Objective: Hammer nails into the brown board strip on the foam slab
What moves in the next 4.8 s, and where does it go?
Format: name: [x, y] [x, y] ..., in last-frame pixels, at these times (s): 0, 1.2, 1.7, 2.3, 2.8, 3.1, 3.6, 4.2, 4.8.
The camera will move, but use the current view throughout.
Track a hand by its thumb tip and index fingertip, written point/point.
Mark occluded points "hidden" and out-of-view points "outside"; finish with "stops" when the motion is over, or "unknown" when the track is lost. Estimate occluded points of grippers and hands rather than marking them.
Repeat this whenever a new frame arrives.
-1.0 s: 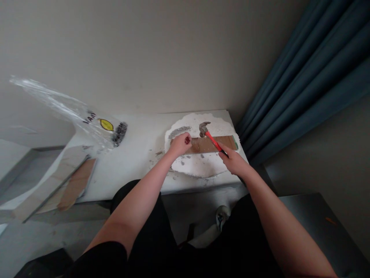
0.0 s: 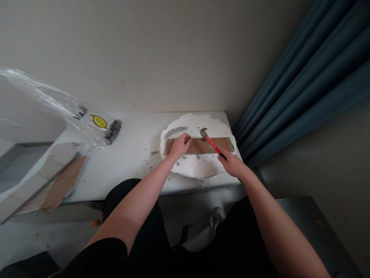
claw hammer with red and black handle: [216, 148] [216, 149] [213, 145] [209, 144] stops
left hand: [190, 141]/[191, 140] [190, 141]/[192, 140] [190, 142]/[191, 136] [191, 142]/[190, 134] stops
right hand: [218, 156]/[216, 145] [218, 157]/[215, 146] [215, 154]/[212, 141] [209, 152]/[206, 140] stops

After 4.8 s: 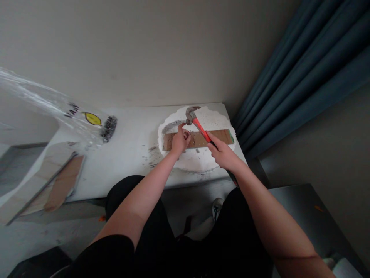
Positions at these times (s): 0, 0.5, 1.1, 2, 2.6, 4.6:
claw hammer with red and black handle: [207, 137] [205, 138] [206, 141] [203, 144] [218, 133] [209, 131]
left hand: [189, 138]/[186, 125] [188, 138]/[185, 125] [184, 137]/[183, 124] [180, 134]/[178, 124] [175, 127]/[173, 122] unknown
right hand: [207, 146]/[203, 132] [207, 146]/[204, 133] [207, 148]/[204, 136] [205, 150]/[202, 139] [219, 141]/[220, 130] [194, 131]/[191, 130]

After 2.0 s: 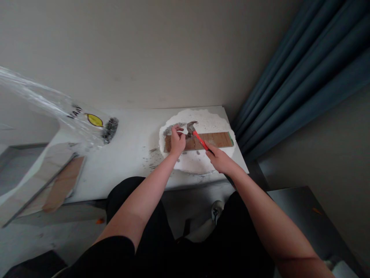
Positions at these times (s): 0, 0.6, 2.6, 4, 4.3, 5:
claw hammer with red and black handle: [205, 145] [219, 135] [210, 133] stops
left hand: [182, 135]/[180, 126] [178, 128]/[176, 123] unknown
right hand: [206, 151]/[203, 140] [219, 143]/[221, 132] [196, 132]/[193, 132] [195, 139]/[194, 139] stops

